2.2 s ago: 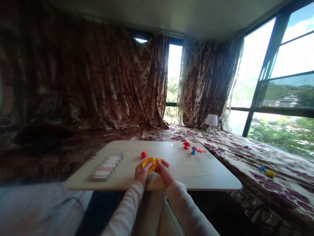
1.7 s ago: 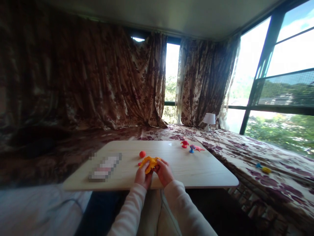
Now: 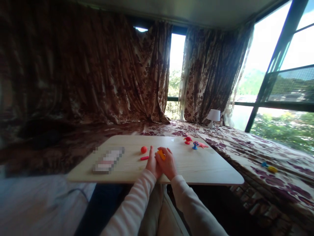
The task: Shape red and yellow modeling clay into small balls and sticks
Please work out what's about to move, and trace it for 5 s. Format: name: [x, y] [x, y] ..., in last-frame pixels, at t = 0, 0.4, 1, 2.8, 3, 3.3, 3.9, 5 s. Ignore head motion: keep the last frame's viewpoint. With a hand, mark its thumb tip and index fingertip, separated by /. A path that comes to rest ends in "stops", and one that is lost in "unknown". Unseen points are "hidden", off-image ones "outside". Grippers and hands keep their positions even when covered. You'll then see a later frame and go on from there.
yellow modeling clay: [162, 155] [160, 158] [157, 162] [164, 150] [164, 151] [164, 151] [163, 152] hidden
left hand: [154, 146]/[165, 150] [154, 150]/[165, 151] [154, 149]/[158, 154] [155, 150]/[165, 149] [157, 148]/[162, 143] [155, 147]/[159, 146] [152, 145]/[164, 146] unknown
right hand: [158, 152]/[157, 149] [164, 144]/[163, 155] [159, 150]/[155, 148] [157, 143]/[159, 153] [156, 146]/[153, 150] [154, 147]/[152, 145] [159, 145]/[158, 153] [152, 150]/[150, 153]

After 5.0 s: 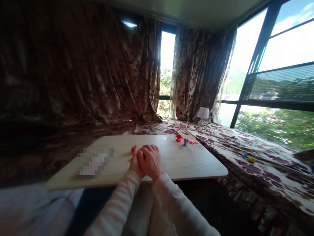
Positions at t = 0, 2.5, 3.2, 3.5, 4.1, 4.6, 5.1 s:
yellow modeling clay: hidden hidden [147, 162] [140, 158] [149, 156] [145, 157] [149, 151]
right hand: [141, 150]/[140, 153] [142, 149]/[145, 154] [147, 150]/[147, 155] [143, 153]/[140, 150] [147, 157]/[145, 151] [146, 159]/[143, 154] [146, 152]/[146, 145]

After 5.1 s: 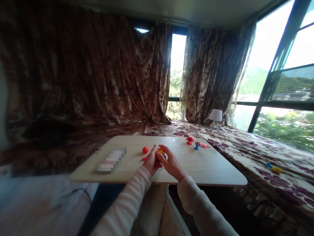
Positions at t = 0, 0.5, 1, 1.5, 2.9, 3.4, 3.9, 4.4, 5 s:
yellow modeling clay: [160, 153] hidden hidden hidden [166, 157] [166, 158] [165, 158] [159, 154] [156, 152]
left hand: [157, 145]/[164, 152] [162, 184]/[162, 166] [160, 182]/[159, 165] [158, 181]/[159, 165] [171, 161]/[169, 154] [169, 155]/[167, 156] [166, 156]/[165, 157] [160, 151]/[159, 151] [160, 145]/[160, 152]
right hand: [158, 153]/[157, 146] [171, 157]/[168, 159] [168, 159]/[164, 155] [163, 163]/[162, 161] [169, 147]/[166, 157] [168, 149]/[167, 159] [166, 149]/[164, 154] [162, 151]/[158, 157] [161, 151]/[156, 152]

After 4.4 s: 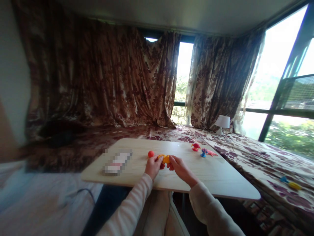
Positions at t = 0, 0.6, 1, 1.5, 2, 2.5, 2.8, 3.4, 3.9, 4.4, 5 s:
yellow modeling clay: [165, 159] [163, 157] [164, 158] [163, 159] [165, 158] [163, 158] [165, 157] [164, 160] [154, 161] [164, 157] [162, 160]
left hand: [166, 156]/[165, 156] [166, 150]/[166, 157] [164, 150]/[165, 157] [160, 147]/[161, 158] [163, 147]/[165, 161] [158, 149]/[161, 159] [160, 149]/[164, 155] [163, 152]/[164, 159] [151, 146]/[153, 156] [160, 145]/[172, 148] [162, 151]/[168, 152]
right hand: [168, 156]/[164, 162] [168, 156]/[163, 157] [167, 157]/[165, 156] [166, 156]/[164, 155] [167, 151]/[167, 159] [168, 155]/[165, 159] [168, 152]/[166, 162] [165, 158]/[165, 168] [171, 159]/[167, 166] [163, 157]/[159, 152] [163, 152]/[162, 159]

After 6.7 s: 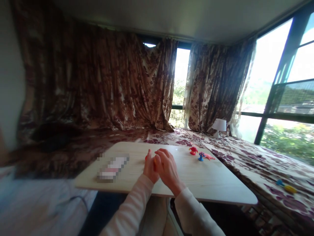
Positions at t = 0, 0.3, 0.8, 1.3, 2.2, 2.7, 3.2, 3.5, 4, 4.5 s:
yellow modeling clay: hidden [171, 158] hidden hidden [156, 167] [161, 159] [160, 163] [160, 165] hidden hidden
right hand: [159, 156]/[155, 155] [171, 144]/[169, 156] [157, 154]/[154, 149] [159, 156]/[157, 159] [162, 151]/[157, 148] [163, 149]/[160, 157] [164, 150]/[161, 160] [169, 147]/[161, 150] [160, 155]/[157, 160] [161, 152]/[160, 162]

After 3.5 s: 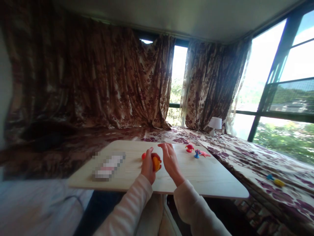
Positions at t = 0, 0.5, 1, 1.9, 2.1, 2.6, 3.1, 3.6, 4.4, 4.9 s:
yellow modeling clay: [156, 163] hidden hidden [170, 154] [165, 161] [151, 166] hidden hidden hidden hidden
left hand: [154, 148]/[157, 155] [151, 147]/[159, 151] [153, 151]/[162, 150] [153, 149]/[165, 153] [156, 152]/[165, 153] [147, 150]/[148, 160] [162, 162]/[163, 162] [157, 193]/[160, 174] [157, 190]/[157, 173] [158, 189]/[157, 172]
right hand: [164, 145]/[157, 148] [156, 153]/[153, 158] [157, 150]/[156, 160] [171, 143]/[166, 154] [166, 146]/[163, 160] [165, 149]/[158, 153] [176, 147]/[174, 160] [164, 164]/[159, 164] [168, 176]/[162, 170] [166, 168]/[166, 166]

